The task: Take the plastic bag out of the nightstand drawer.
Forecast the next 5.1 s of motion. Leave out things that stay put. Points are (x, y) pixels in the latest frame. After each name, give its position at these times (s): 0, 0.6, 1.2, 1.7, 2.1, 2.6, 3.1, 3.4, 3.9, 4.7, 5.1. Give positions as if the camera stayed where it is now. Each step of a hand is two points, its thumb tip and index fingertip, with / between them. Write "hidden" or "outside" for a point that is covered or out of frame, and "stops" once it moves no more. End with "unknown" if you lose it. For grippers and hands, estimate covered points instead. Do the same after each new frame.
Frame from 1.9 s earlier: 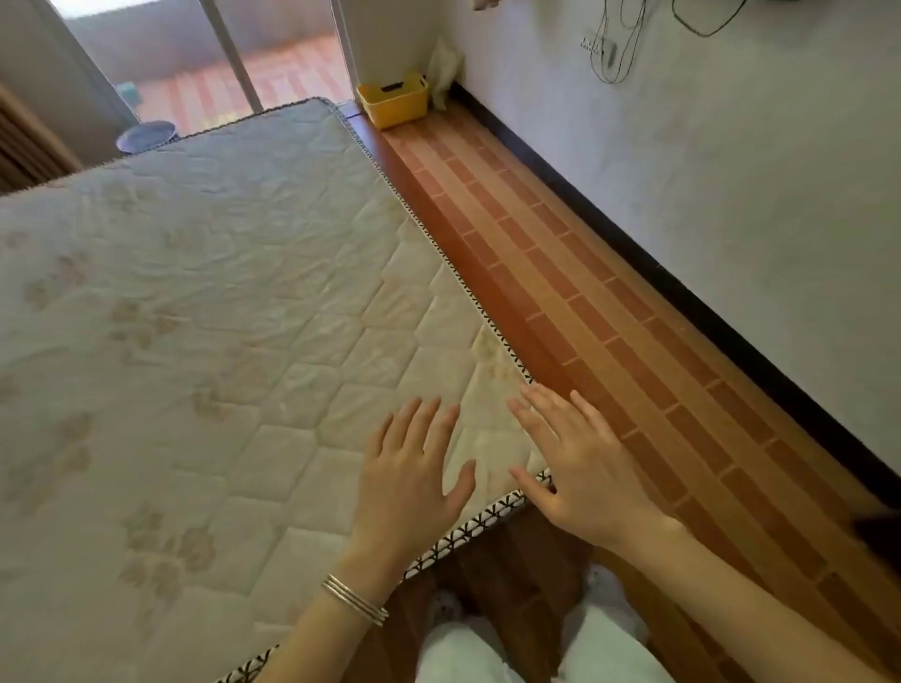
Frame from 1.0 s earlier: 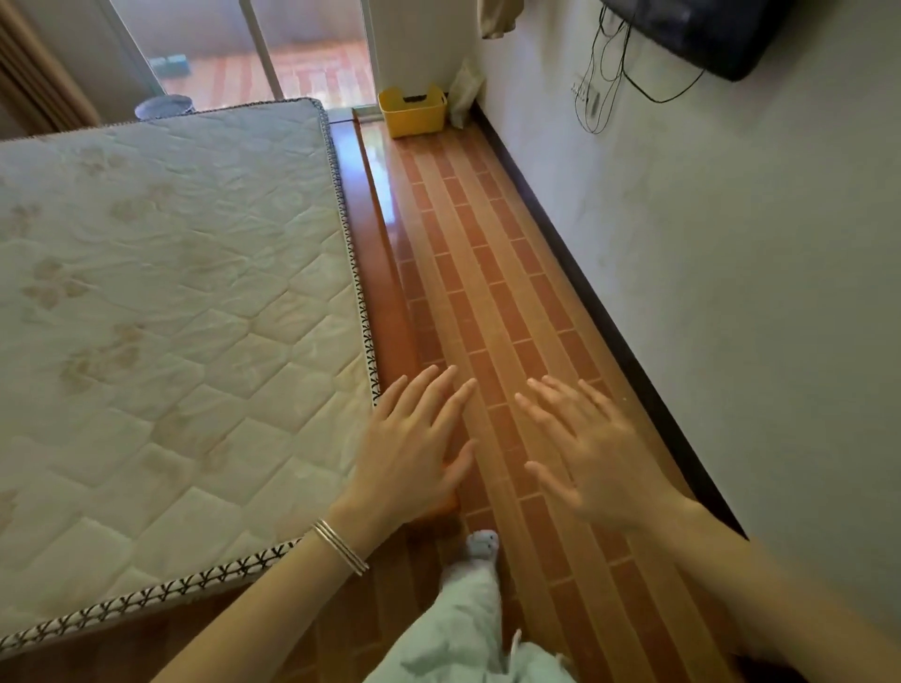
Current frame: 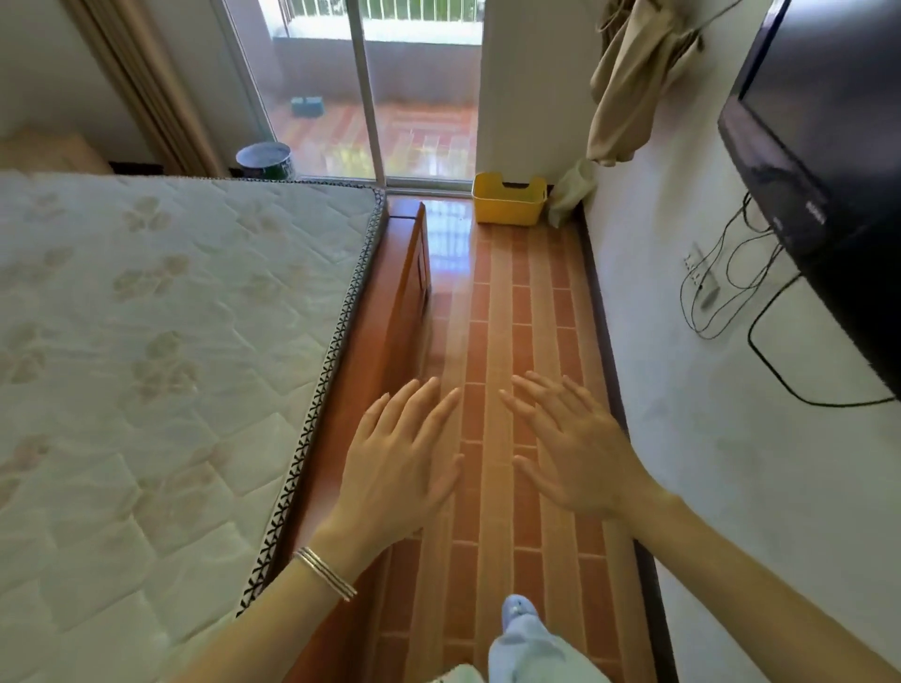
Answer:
left hand: (459, 452)/(453, 393) (449, 205)/(440, 179) (438, 93)/(431, 76) (425, 44)/(416, 35) (384, 18)/(371, 12) (316, 10)/(300, 8) (221, 16)/(206, 16) (160, 12)/(145, 11) (58, 9)/(44, 10) (22, 95)/(13, 95) (62, 147)/(54, 148)
right hand: (506, 456)/(500, 393) (480, 209)/(472, 174) (459, 96)/(449, 77) (442, 38)/(432, 33) (396, 14)/(384, 9) (324, 5)/(308, 0) (234, 17)/(215, 8) (172, 10)/(154, 3) (75, 8)/(58, 5) (43, 101)/(31, 100) (78, 163)/(64, 160)

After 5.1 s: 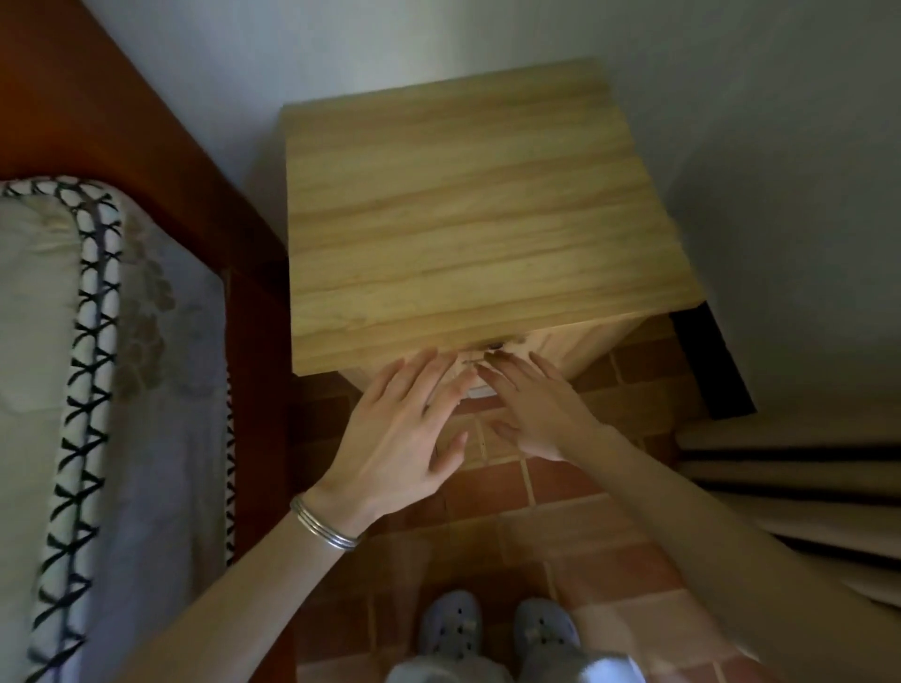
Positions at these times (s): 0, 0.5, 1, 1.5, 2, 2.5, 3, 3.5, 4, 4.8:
light wooden nightstand drawer: (493, 352) (509, 376) (522, 455) (520, 453) (520, 453) (520, 453) (520, 453) (520, 453) (503, 371) (610, 346)
clear plastic bag: hidden hidden (501, 399) (501, 399) (489, 411) (545, 469) (505, 584) (472, 532) (478, 487) (715, 415)
left hand: (465, 431)/(461, 373) (451, 462)/(449, 408) (465, 509)/(462, 455) (458, 439)/(449, 410) (440, 472)/(433, 425) (499, 512)/(496, 413) (448, 630)/(467, 575) (432, 586)/(450, 549) (438, 538)/(453, 511) (565, 482)/(596, 434)
right hand: (486, 421)/(476, 360) (479, 457)/(484, 397) (499, 537)/(501, 470) (531, 419)/(529, 380) (502, 409)/(497, 409) (561, 457)/(559, 458) (555, 576)/(547, 498) (539, 533)/(536, 472) (515, 442)/(516, 369) (778, 446)/(730, 338)

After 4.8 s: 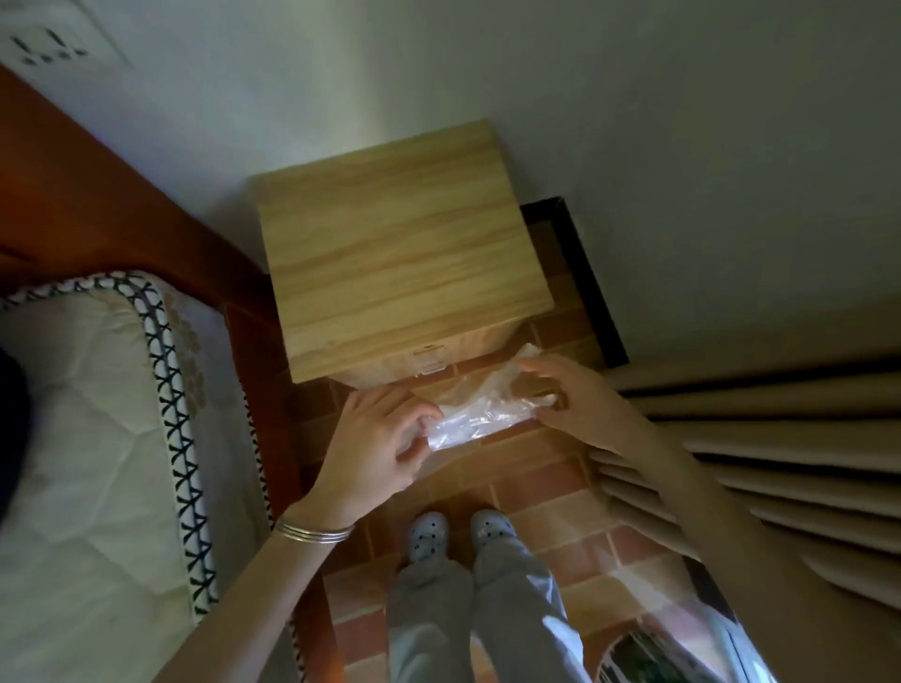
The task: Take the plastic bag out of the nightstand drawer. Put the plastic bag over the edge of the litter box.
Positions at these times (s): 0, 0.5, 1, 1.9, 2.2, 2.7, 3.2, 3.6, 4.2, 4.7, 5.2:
clear plastic bag: (481, 408) (755, 628) hidden hidden hidden hidden hidden hidden hidden hidden outside
left hand: (428, 439)/(438, 420) (639, 540)/(657, 508) unknown
right hand: (532, 411)/(516, 362) outside unknown

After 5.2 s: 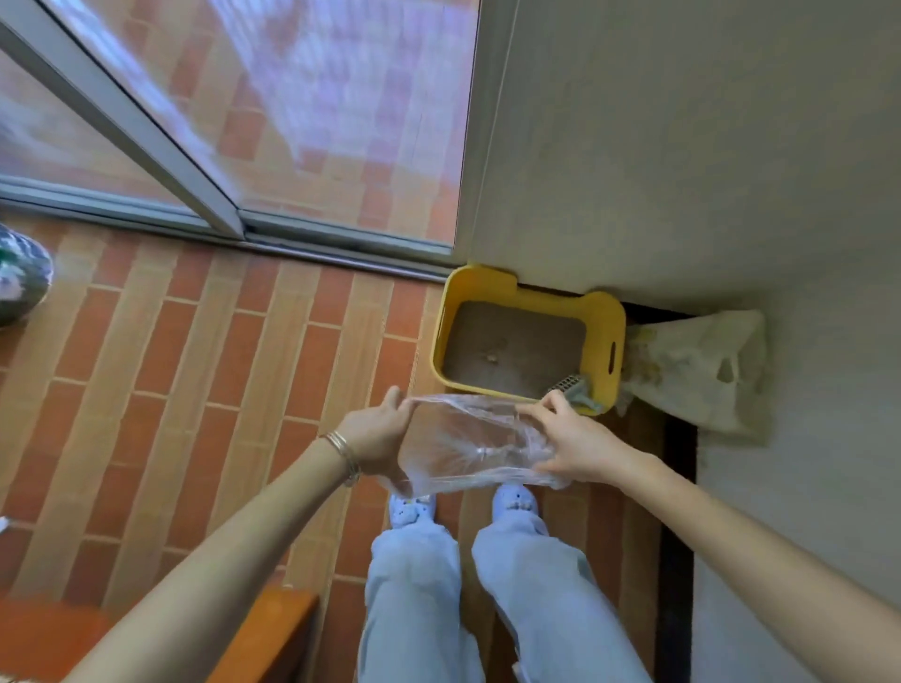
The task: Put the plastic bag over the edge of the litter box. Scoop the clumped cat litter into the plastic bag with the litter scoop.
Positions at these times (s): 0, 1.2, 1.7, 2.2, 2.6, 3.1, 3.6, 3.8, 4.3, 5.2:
clear plastic bag: (472, 444) (452, 444) (453, 437) (453, 437) (449, 432) (445, 434) stops
pale blue slotted litter scoop: (573, 390) (573, 390) (573, 390) (573, 390) (573, 390) (573, 390) (573, 390) (573, 390) (565, 390) (527, 345)
right hand: (529, 460)/(514, 409) (474, 441)/(464, 415) (488, 462)/(471, 441) (490, 453)/(485, 445) (470, 435)/(475, 431) (497, 451)/(493, 441) (523, 414)/(520, 410) (561, 389)/(560, 377) (580, 392)/(574, 387) (539, 354)/(545, 347)

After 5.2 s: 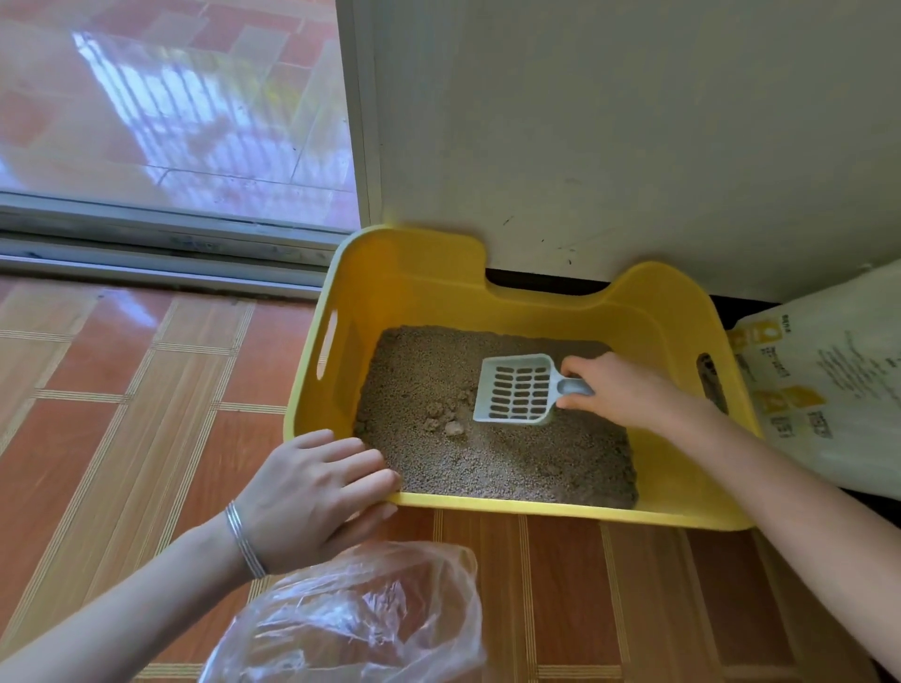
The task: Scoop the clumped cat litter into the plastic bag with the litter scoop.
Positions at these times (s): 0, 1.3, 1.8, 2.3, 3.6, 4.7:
pale blue slotted litter scoop: (524, 389) (532, 389) (544, 386) (531, 387) (527, 401) (539, 402)
right hand: (556, 397)/(565, 384) (576, 393)/(576, 374) (623, 414)/(593, 382) (608, 410)/(592, 369) (559, 430)/(560, 399) (596, 396)/(567, 365)

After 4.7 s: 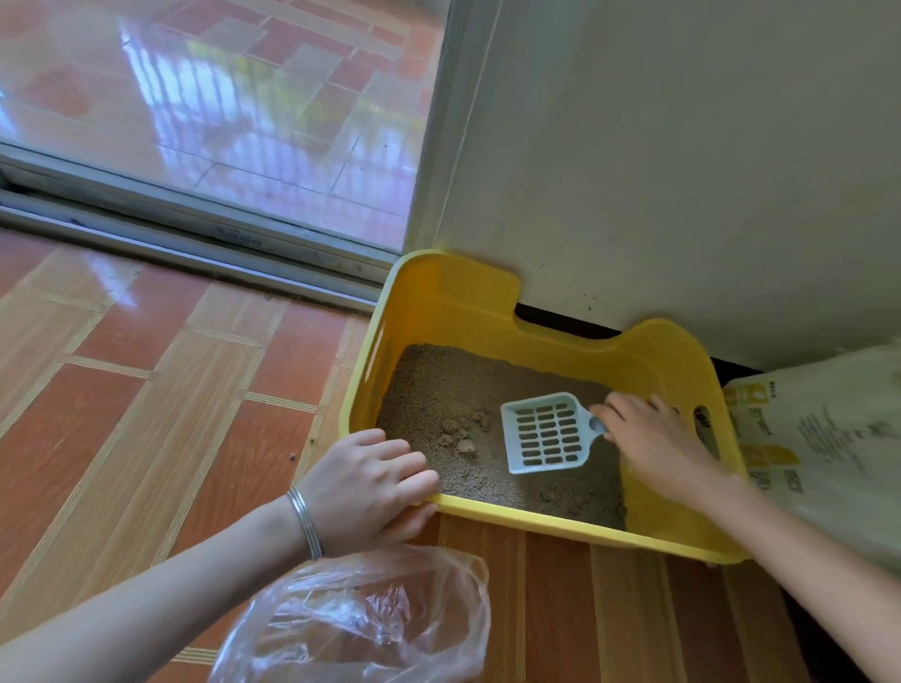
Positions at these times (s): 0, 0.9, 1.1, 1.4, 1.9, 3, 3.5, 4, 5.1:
pale blue slotted litter scoop: (553, 431) (539, 424) (532, 420) (522, 426) (529, 426) (506, 419) (433, 431) (481, 404) (478, 427)
cat litter clumps: (462, 434) (462, 434) (462, 434) (462, 434) (462, 434) (462, 434) (401, 432) (459, 403) (456, 429)
left hand: (436, 498)/(414, 492) (437, 495)/(406, 492) (437, 491)/(406, 488) (437, 492)/(406, 486) (437, 491)/(405, 486) (439, 491)/(403, 486) (439, 493)/(405, 488) (439, 492)/(407, 485) (297, 617)/(308, 558)
right hand: (608, 431)/(584, 400) (624, 447)/(585, 401) (573, 416)/(554, 397) (554, 429)/(547, 410) (565, 431)/(553, 412) (540, 421)/(536, 415) (461, 438)/(462, 435) (517, 425)/(512, 421) (522, 453)/(520, 449)

